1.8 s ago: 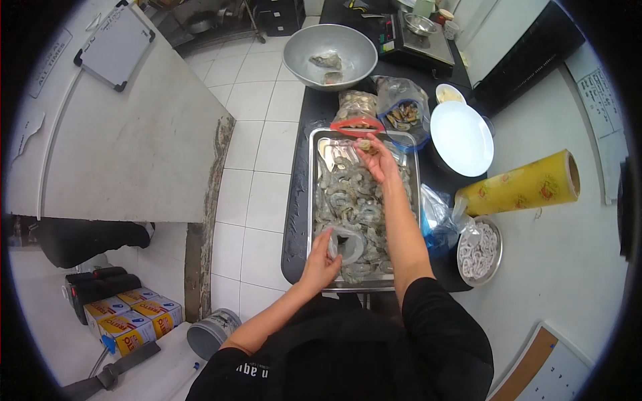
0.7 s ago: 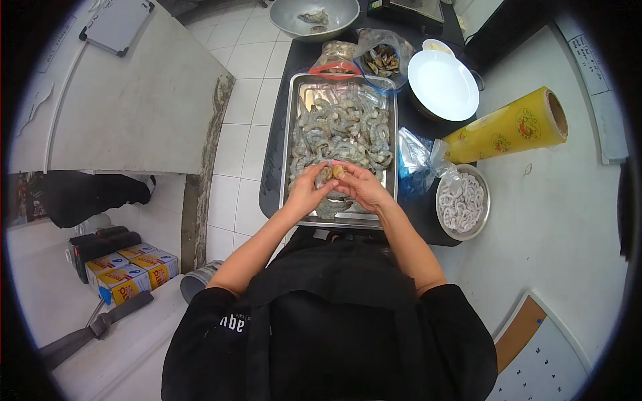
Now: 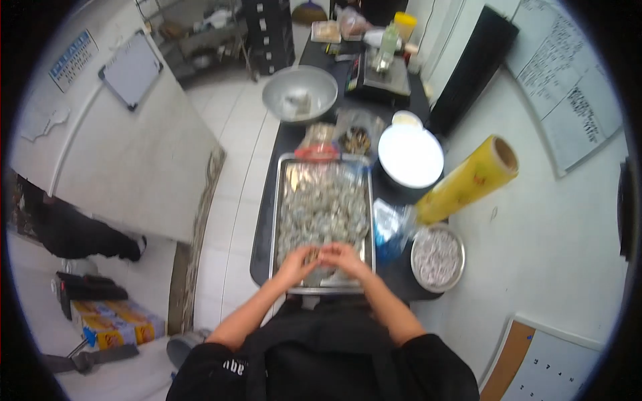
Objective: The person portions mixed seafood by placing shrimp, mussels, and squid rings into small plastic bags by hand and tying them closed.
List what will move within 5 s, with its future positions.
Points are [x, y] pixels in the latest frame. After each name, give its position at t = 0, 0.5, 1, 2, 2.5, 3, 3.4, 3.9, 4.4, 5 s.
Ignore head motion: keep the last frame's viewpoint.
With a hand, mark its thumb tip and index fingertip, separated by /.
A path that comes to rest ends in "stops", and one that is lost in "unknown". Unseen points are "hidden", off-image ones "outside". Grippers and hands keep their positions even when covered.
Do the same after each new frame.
small clear plastic bag: [317, 265] [314, 268] [316, 270] [316, 269] [312, 256] [302, 256] [294, 258] [280, 241] [296, 239] [296, 253]
yellowish shellfish meat pieces: [316, 255] [314, 256] [317, 258] [318, 250] [313, 262] [299, 260] [295, 258] [282, 241] [300, 241] [299, 254]
left hand: [319, 261]/[316, 248] [318, 262]/[317, 252] [320, 262]/[320, 253] [310, 255]/[314, 249] [307, 266]/[309, 245] [293, 263]/[292, 241] [284, 266]/[282, 245] [272, 249]/[267, 226] [287, 246]/[282, 222] [288, 261]/[282, 237]
right hand: [322, 255]/[320, 248] [324, 253]/[317, 248] [326, 254]/[319, 250] [323, 254]/[319, 247] [320, 258]/[320, 243] [339, 230]/[336, 227] [318, 159]/[318, 155] [350, 222]/[352, 223] [341, 227]/[344, 222] [358, 241]/[359, 240]

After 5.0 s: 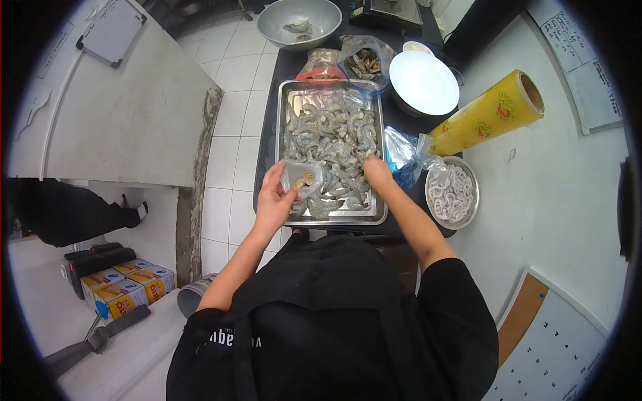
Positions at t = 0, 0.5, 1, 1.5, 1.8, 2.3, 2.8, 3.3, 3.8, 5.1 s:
small clear plastic bag: [302, 179] [303, 182] [305, 187] [311, 183] [316, 183] [337, 189] [347, 186] [348, 190] [345, 192] [352, 192]
handful of raw shrimp: hidden [370, 157] [364, 165] [357, 174] [325, 183] [338, 191] [348, 187] [349, 191] [346, 193] hidden
handful of white squid rings: hidden hidden hidden hidden hidden hidden hidden [477, 188] [459, 187] [435, 199]
left hand: [293, 189]/[285, 163] [293, 198]/[288, 167] [294, 202]/[292, 170] [304, 198]/[301, 166] [313, 197]/[308, 165] [327, 202]/[329, 172] [339, 197]/[337, 168] [341, 204]/[340, 174] [339, 205]/[338, 175] [343, 201]/[347, 170]
right hand: [369, 168]/[370, 167] [368, 150]/[369, 156] [361, 155]/[362, 154] [355, 174]/[350, 161] [320, 190]/[316, 177] [373, 185]/[371, 176] [460, 189]/[464, 185] [475, 188]/[474, 183] [457, 188]/[457, 188] [446, 197]/[437, 191]

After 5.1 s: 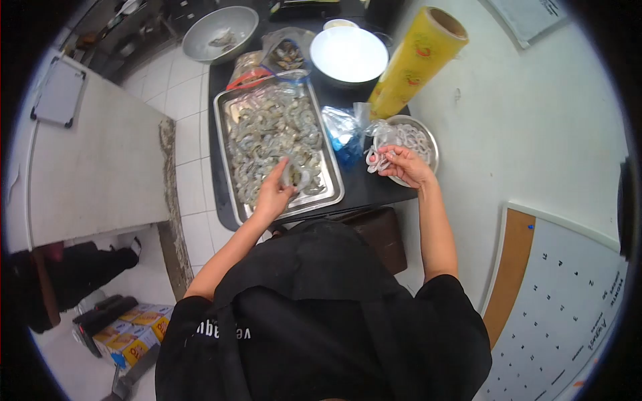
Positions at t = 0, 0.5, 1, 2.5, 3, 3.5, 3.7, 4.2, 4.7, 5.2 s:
small clear plastic bag: [296, 177] [285, 182] [275, 186] [163, 221] [144, 214] [142, 234] [149, 241] [168, 217] [208, 196] [196, 190]
handful of white squid rings: [378, 159] [288, 183] hidden hidden hidden hidden hidden hidden hidden hidden
left hand: [289, 188]/[285, 158] [285, 195]/[280, 165] [248, 189]/[253, 173] [220, 208]/[197, 195] [179, 222]/[182, 210] [163, 232]/[166, 222] [165, 233]/[162, 224] [166, 222]/[164, 213] [209, 208]/[204, 190] [224, 208]/[222, 191]
right hand: [389, 154]/[379, 151] [293, 173]/[286, 171] [296, 163]/[295, 161] [164, 231]/[158, 228] [129, 241]/[139, 218] [142, 239]/[140, 229] [138, 238]/[134, 229] [157, 256]/[154, 200] [200, 214]/[197, 198] [200, 208]/[198, 198]

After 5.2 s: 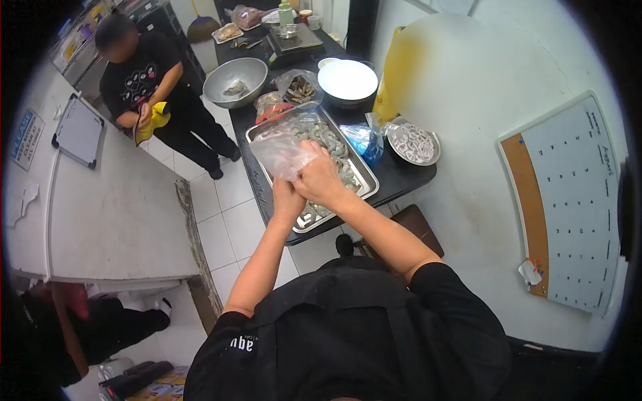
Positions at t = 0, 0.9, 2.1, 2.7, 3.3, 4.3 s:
small clear plastic bag: [284, 160] [345, 142] [321, 177] [322, 190] [328, 181] [325, 191]
left hand: [308, 175]/[304, 163] [330, 167]/[328, 158] [309, 183]/[317, 174] [312, 187]/[317, 163] [325, 184]/[327, 182] [315, 194]/[321, 172]
right hand: [293, 170]/[290, 162] [307, 179]/[286, 154] [328, 167]/[324, 165] [327, 170]/[323, 168] [345, 160]/[343, 133] [334, 184]/[332, 180]

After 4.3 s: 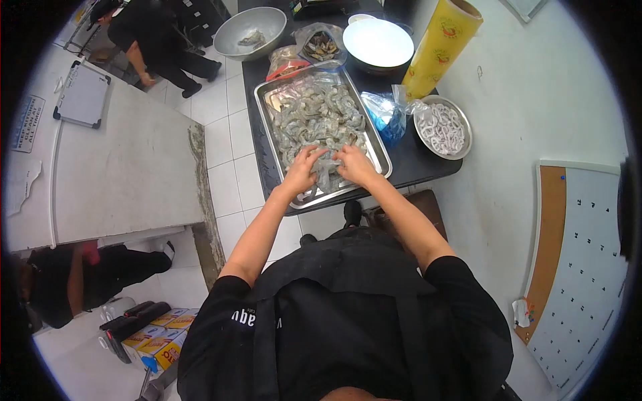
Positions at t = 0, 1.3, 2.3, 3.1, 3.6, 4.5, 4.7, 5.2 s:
small clear plastic bag: [327, 170] [332, 154] [323, 179] [344, 186] [329, 170] [337, 169] stops
left hand: [315, 173]/[325, 150] [336, 160]/[328, 152] [308, 188]/[305, 180] [351, 179]/[354, 176] [325, 151]/[325, 146] [325, 154]/[327, 153] [329, 156]/[330, 156] [334, 157]/[332, 157]
right hand: [339, 164]/[337, 159] [307, 150]/[301, 142] [334, 183]/[339, 184] [363, 163]/[355, 162] [334, 149]/[330, 154] [330, 155]/[330, 153] [332, 155]/[333, 153] [334, 151]/[334, 148]

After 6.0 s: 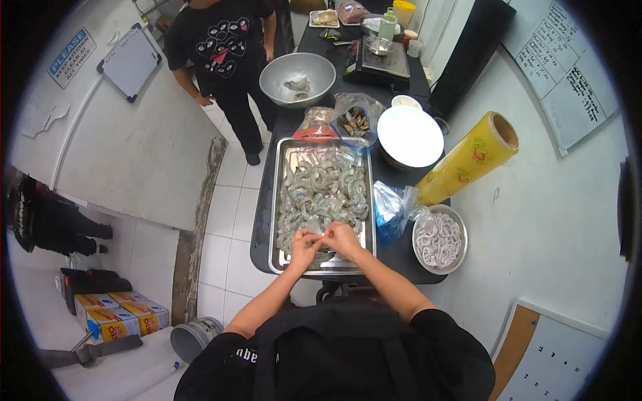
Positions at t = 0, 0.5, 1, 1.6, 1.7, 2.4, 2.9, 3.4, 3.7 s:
small clear plastic bag: [321, 246] [300, 235] [239, 222] [308, 100] [311, 96] stops
left hand: [321, 243]/[319, 238] [292, 238]/[287, 234] [212, 218]/[217, 207] [193, 142]/[194, 137] [194, 133]/[196, 131] [256, 74]/[262, 74] [265, 77]/[272, 72] [260, 92]/[259, 99] [251, 127]/[247, 126]
right hand: [322, 239]/[329, 237] [295, 221]/[298, 216] [208, 226]/[216, 216] [297, 83]/[302, 90] [301, 80]/[309, 84] [315, 99]/[320, 106] [321, 123]/[335, 128] [278, 129]/[291, 132] [224, 174]/[230, 186]

